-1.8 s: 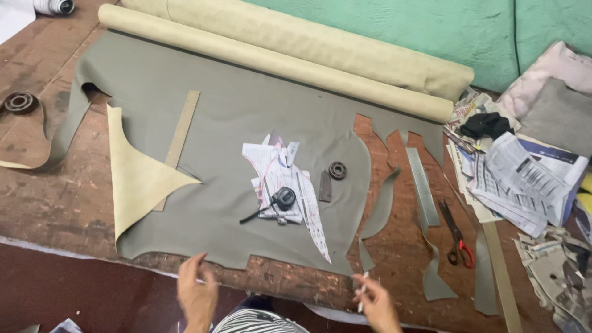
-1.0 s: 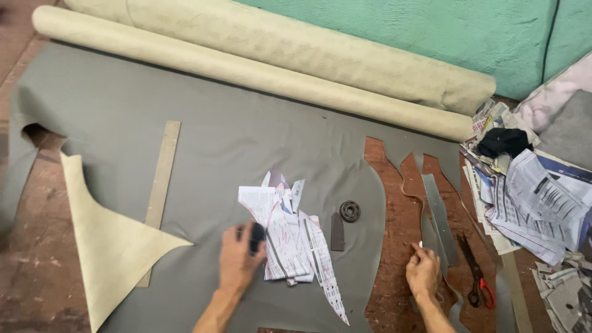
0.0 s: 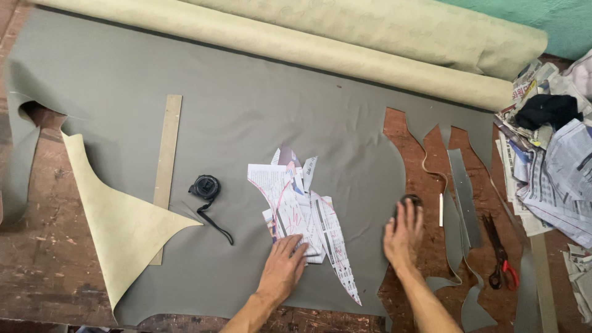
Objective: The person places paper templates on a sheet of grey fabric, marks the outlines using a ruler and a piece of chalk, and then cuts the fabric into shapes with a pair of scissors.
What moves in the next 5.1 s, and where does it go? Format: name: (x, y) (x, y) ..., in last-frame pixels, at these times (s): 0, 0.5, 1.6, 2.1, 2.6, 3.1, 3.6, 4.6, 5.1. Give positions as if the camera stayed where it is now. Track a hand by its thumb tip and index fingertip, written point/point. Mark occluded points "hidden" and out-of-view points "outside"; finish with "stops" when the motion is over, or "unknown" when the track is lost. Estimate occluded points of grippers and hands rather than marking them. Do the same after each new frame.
round metal bearing weight: (411, 203) (439, 225) stops
flat dark pointed weight: (393, 222) (420, 244) stops
wide rounded paper template: (282, 203) (246, 199) (234, 191) stops
long narrow paper template: hidden (306, 231) (327, 221) (403, 219) (464, 214) (480, 189) (424, 258) (368, 233) (374, 227)
curved pointed paper template: (337, 250) (337, 250) (337, 250) (341, 231) (308, 206) (296, 184) stops
left hand: (304, 261)/(305, 244) (235, 225)/(227, 224) (281, 249)/(280, 240) (363, 286)/(371, 261) (296, 234)/(301, 215) (362, 217)/(359, 190) (378, 206)/(388, 219) (379, 191)/(395, 178) (379, 228)/(387, 208)
right hand: (390, 222)/(398, 204) (326, 265)/(338, 239) (344, 233)/(343, 223) (425, 216)/(425, 195) (493, 216)/(489, 188) (512, 204)/(513, 177) (435, 257)/(431, 238) (355, 277)/(348, 269) (360, 273)/(352, 271)

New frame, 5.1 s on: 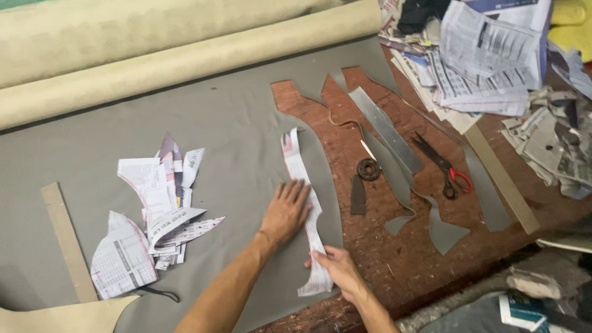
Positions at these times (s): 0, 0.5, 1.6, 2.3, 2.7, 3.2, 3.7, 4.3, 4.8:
flat dark pointed weight: (357, 195) (357, 195) (357, 195) (357, 195) (357, 195) (349, 193) (325, 240) (304, 259) (305, 260)
long narrow paper template: (309, 203) (301, 205) (286, 188) stops
left hand: (309, 205)/(307, 183) (298, 189)/(288, 163) (296, 243)/(290, 210) (297, 239)/(291, 207) (300, 276)/(298, 242) (303, 284)/(301, 242) (302, 286)/(298, 238) (297, 295)/(295, 233) (299, 292)/(294, 233)
right hand: (315, 253)/(309, 254) (317, 263)/(312, 263) (321, 279)/(323, 276) (323, 275)/(324, 279) (322, 271)/(331, 275) (339, 202)/(361, 191) (322, 256)/(335, 246) (331, 256)/(336, 252) (306, 270)/(317, 256)

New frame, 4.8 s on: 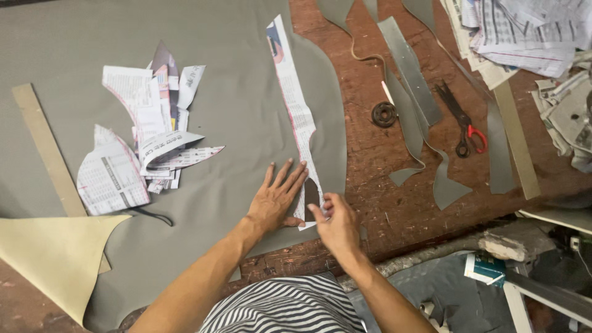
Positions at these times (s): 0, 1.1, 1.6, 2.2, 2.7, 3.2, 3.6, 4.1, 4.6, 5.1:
long narrow paper template: (302, 124) (305, 123) (302, 107) (306, 114) stops
wide steel ruler: (410, 71) (410, 71) (410, 71) (413, 49) (416, 45) (420, 40) (398, 70) (295, 116) (275, 50) (276, 71)
left hand: (301, 229)/(304, 171) (310, 218)/(305, 166) (312, 141)/(306, 119) (313, 113)/(305, 81) (319, 126)/(306, 78) (310, 110)/(308, 78) (299, 96)/(304, 86) (305, 68)/(303, 71) (313, 75)/(308, 64) (263, 122)/(266, 95)
right hand: (312, 209)/(324, 197) (331, 189)/(344, 178) (388, 120)/(392, 111) (417, 94)/(434, 76) (424, 82)/(440, 70) (421, 85)/(440, 62) (392, 115)/(417, 89) (299, 150)/(314, 131) (275, 93)/(308, 83) (363, 128)/(366, 122)

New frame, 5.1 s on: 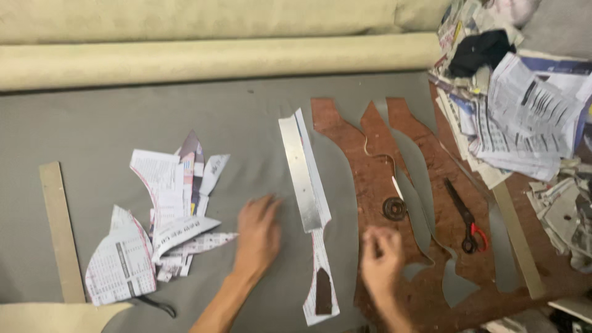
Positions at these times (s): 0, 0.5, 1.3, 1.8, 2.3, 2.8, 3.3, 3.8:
white chalk stick: (398, 188) (392, 182) (436, 250) (411, 286) outside (378, 319) (370, 327) (370, 327)
long tan ruler: (66, 254) (66, 254) (46, 262) (31, 296) outside (291, 330) outside outside
left hand: (271, 226)/(277, 202) outside outside outside outside outside outside outside
right hand: (367, 235)/(369, 229) (391, 186)/(397, 182) (440, 245)/(440, 239) (410, 292)/(410, 282) outside/(399, 319) (365, 318)/(363, 292) (360, 325)/(351, 303) (360, 325)/(352, 303)

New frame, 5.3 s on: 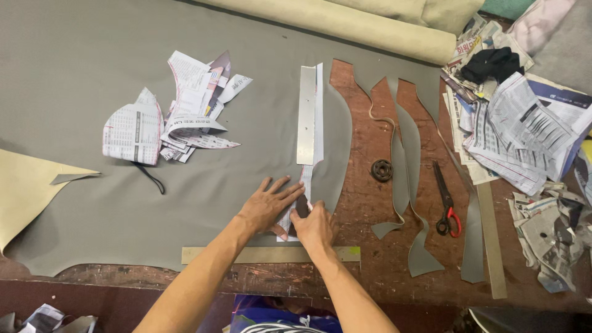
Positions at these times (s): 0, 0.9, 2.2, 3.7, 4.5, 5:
white chalk stick: (310, 206) (347, 254) (346, 242) (312, 202) (324, 236) hidden
long tan ruler: (271, 254) (272, 249) (274, 241) stops
left hand: (281, 243)/(302, 187) (252, 259)/(250, 240) (254, 254)/(251, 234) (285, 224)/(303, 179) (263, 252)/(263, 234) (262, 248)/(263, 231)
right hand: (291, 212)/(313, 209) (341, 259)/(342, 242) (340, 246)/(341, 229) (293, 208)/(314, 206) (317, 247)/(315, 226) (317, 245)/(307, 229)

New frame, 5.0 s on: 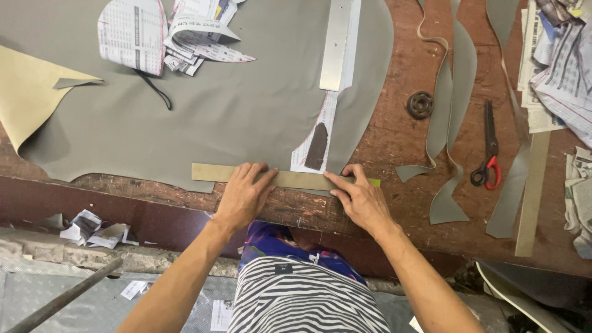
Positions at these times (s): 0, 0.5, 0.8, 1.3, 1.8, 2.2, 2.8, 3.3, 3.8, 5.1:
white chalk stick: hidden hidden hidden (328, 196) (308, 193) (330, 198) (345, 176) (337, 169) (337, 174) (327, 195)
left hand: (272, 187)/(275, 169) (265, 193)/(281, 175) (266, 194)/(281, 174) (290, 180)/(278, 160) (296, 181)/(283, 160) (295, 183)/(283, 162) (295, 185)/(283, 162) (295, 184)/(285, 161) (295, 184)/(283, 160) (311, 180)/(339, 180)
right hand: (333, 193)/(325, 175) (333, 192)/(325, 174) (332, 191)/(326, 175) (331, 204)/(331, 185) (312, 204)/(310, 194) (333, 209)/(330, 200) (343, 192)/(337, 176) (330, 194)/(330, 171) (330, 195)/(330, 177) (325, 209)/(325, 197)

